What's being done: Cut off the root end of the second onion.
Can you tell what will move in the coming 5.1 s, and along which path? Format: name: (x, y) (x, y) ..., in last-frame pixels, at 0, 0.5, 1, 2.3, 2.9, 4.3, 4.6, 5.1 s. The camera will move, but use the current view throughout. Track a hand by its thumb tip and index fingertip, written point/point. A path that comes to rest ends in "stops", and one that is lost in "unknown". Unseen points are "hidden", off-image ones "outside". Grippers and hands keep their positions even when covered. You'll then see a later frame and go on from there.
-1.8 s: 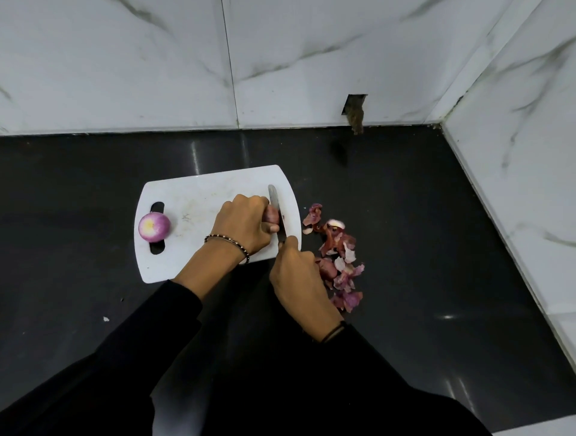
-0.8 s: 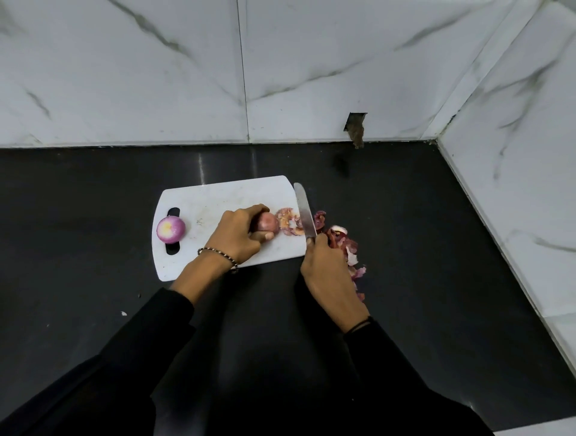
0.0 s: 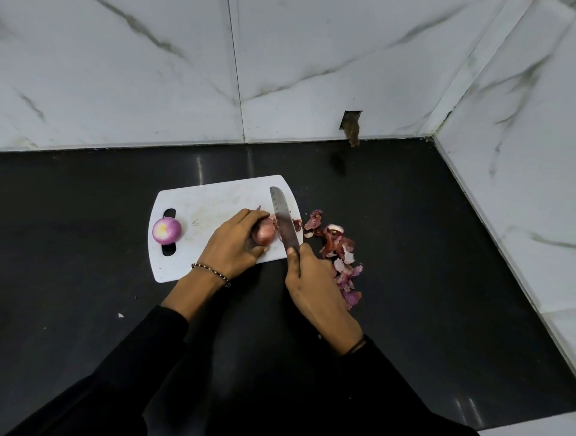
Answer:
red onion with papery skin: (263, 231) (272, 229) (273, 222) (277, 227) hidden (256, 236) (257, 235) (260, 225)
black-handled kitchen knife: (292, 245) (290, 240) (288, 238) (285, 236) (284, 235) (295, 249) (309, 250) (302, 247)
left hand: (264, 250)/(266, 213) (269, 240)/(271, 214) (276, 230)/(269, 213) (284, 236)/(272, 224) (281, 238)/(266, 211) (256, 248)/(249, 220) (268, 249)/(256, 220) (273, 243)/(260, 213)
right hand: (290, 248)/(292, 261) (288, 247)/(292, 256) (282, 244)/(284, 253) (294, 252)/(294, 241) (295, 252)/(293, 242) (295, 253)/(300, 262) (308, 253)/(312, 265) (300, 250)/(297, 265)

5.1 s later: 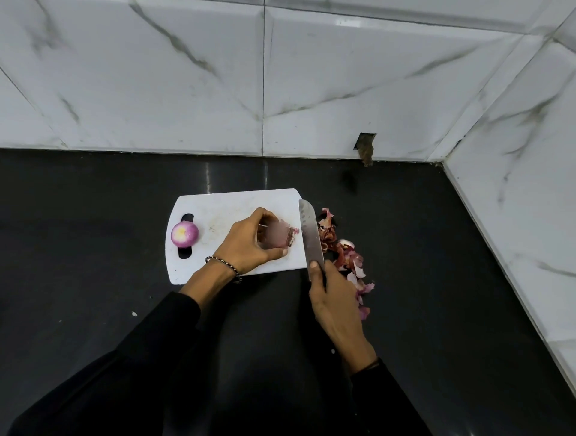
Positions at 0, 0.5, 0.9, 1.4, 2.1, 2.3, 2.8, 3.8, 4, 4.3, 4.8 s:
red onion with papery skin: (275, 235) (279, 235) (285, 234) (291, 232) (292, 232) (293, 231) (286, 231) (289, 228) (296, 229) (297, 230) (293, 230)
black-handled kitchen knife: (316, 259) (306, 256) (308, 258) (311, 257) (306, 256) (304, 252) (309, 259) (308, 255) (311, 251) (306, 249) (301, 247)
left hand: (287, 253)/(277, 223) (289, 252)/(280, 218) (287, 244)/(283, 227) (287, 240)/(285, 228) (290, 239)/(288, 232) (290, 239)/(285, 233) (285, 240)/(282, 230) (288, 239)/(285, 230) (297, 236)/(291, 227) (298, 236)/(289, 225) (290, 237)/(285, 228)
right hand: (314, 261)/(310, 276) (304, 260)/(302, 274) (302, 256)/(302, 270) (311, 264)/(311, 269) (307, 270)/(307, 262) (305, 276)/(304, 263) (307, 264)/(308, 268) (306, 259)/(306, 263) (307, 251)/(309, 262) (302, 253)/(301, 257) (303, 270)/(303, 257)

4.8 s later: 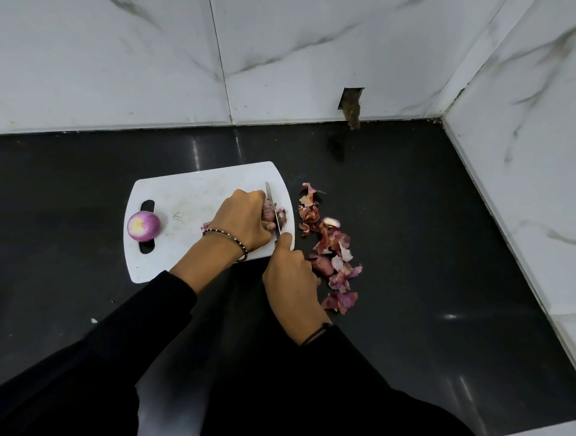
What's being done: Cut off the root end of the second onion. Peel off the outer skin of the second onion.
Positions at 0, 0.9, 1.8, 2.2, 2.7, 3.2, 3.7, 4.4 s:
red onion with papery skin: (268, 212) (236, 230) (205, 266) (194, 270) (177, 263) (181, 255) (172, 240) (202, 243)
black-handled kitchen knife: (279, 231) (283, 252) (275, 278) (260, 267) (275, 294) stops
thin strip of onion skin: (206, 226) (206, 226) (206, 226) (206, 226) (206, 226) (206, 226) (206, 226) (263, 217)
left hand: (266, 221)/(260, 211) (249, 246)/(240, 215) (219, 284)/(203, 246) (211, 287)/(194, 247) (193, 280)/(179, 246) (196, 270)/(184, 238) (186, 253)/(173, 219) (213, 266)/(200, 228)
right hand: (282, 258)/(282, 242) (280, 258)/(286, 266) (269, 287)/(282, 267) (251, 268)/(266, 248) (214, 249)/(201, 227) (248, 215)/(253, 202) (243, 208)/(238, 202) (276, 217)/(278, 213)

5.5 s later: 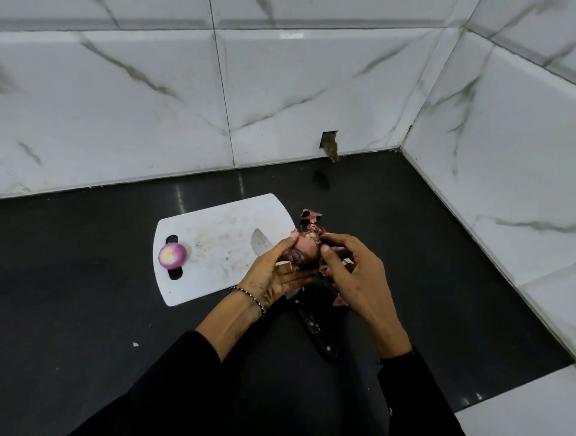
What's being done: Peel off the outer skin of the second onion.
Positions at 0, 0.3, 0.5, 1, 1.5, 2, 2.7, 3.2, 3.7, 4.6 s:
red onion with papery skin: (306, 247) (309, 251) (311, 253) (315, 261) (318, 255) (315, 255) (318, 259) (328, 263) (324, 266) (323, 262)
left hand: (299, 238)/(303, 251) (307, 236)/(315, 264) (310, 235)/(315, 260) (312, 237)/(324, 266) (313, 241)/(318, 257) (312, 242)/(314, 261) (315, 243)/(328, 261) (328, 252)/(336, 263) (321, 245)/(332, 258) (329, 246)/(333, 258)
right hand: (327, 247)/(321, 235) (316, 261)/(320, 237) (319, 260)/(321, 236) (330, 257)/(326, 248) (347, 252)/(343, 248) (357, 259)/(364, 247) (333, 264)/(331, 255) (343, 254)/(341, 249) (340, 263)/(340, 255) (362, 262)/(354, 264)

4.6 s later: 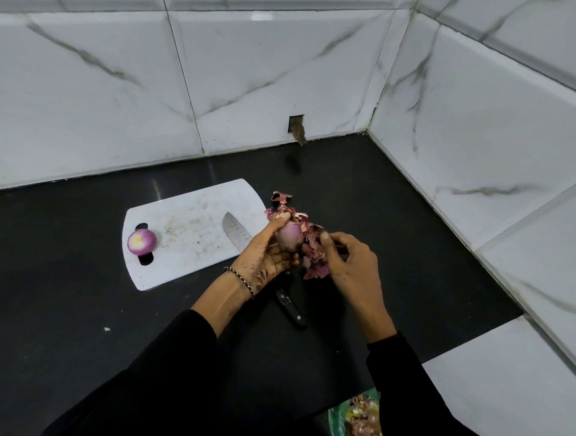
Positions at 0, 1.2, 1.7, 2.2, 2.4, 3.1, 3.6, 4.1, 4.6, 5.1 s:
red onion with papery skin: (289, 236) (290, 238) (287, 235) (298, 229) (297, 228) (290, 223) (292, 224) (295, 224) (298, 226) (302, 223)
left hand: (293, 218)/(299, 231) (286, 223)/(301, 240) (288, 225)/(296, 232) (302, 219)/(305, 229) (303, 219)/(302, 229) (288, 211)/(296, 224) (297, 208)/(299, 224) (300, 208)/(301, 226) (305, 208)/(303, 230) (306, 206)/(305, 228)
right hand: (324, 231)/(317, 235) (322, 222)/(319, 218) (311, 231)/(310, 227) (307, 236)/(307, 223) (307, 235)/(306, 226) (290, 238)/(298, 215) (288, 241)/(298, 219) (290, 242)/(307, 225) (295, 240)/(307, 221) (297, 240)/(311, 218)

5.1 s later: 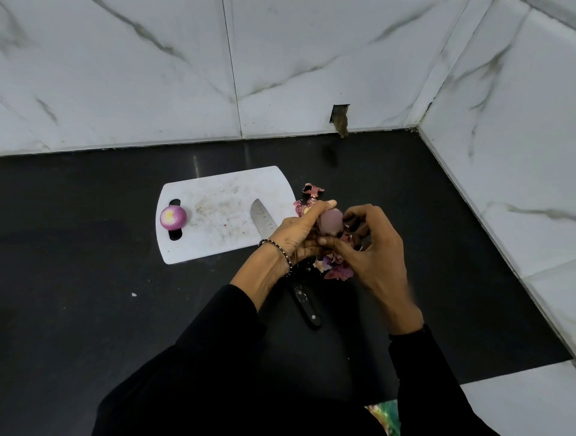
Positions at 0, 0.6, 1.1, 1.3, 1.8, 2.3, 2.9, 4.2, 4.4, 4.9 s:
red onion with papery skin: (330, 222) (331, 226) (326, 226) (324, 226) (328, 222) (330, 222) (330, 219) (326, 218) (324, 216) (320, 215)
left hand: (337, 205)/(333, 227) (340, 208)/(334, 231) (339, 208)/(331, 230) (338, 211)/(328, 235) (333, 203)/(328, 230) (336, 204)/(334, 222) (336, 201)/(336, 222) (332, 206)/(333, 220) (323, 199)/(326, 217) (318, 195)/(327, 213)
right hand: (323, 240)/(341, 219) (322, 244)/(345, 233) (345, 235)/(342, 223) (341, 243)/(339, 230) (330, 247)/(337, 242) (353, 231)/(348, 218) (339, 231)/(342, 228) (341, 232)/(341, 225) (351, 234)/(351, 229) (353, 228)/(353, 222)

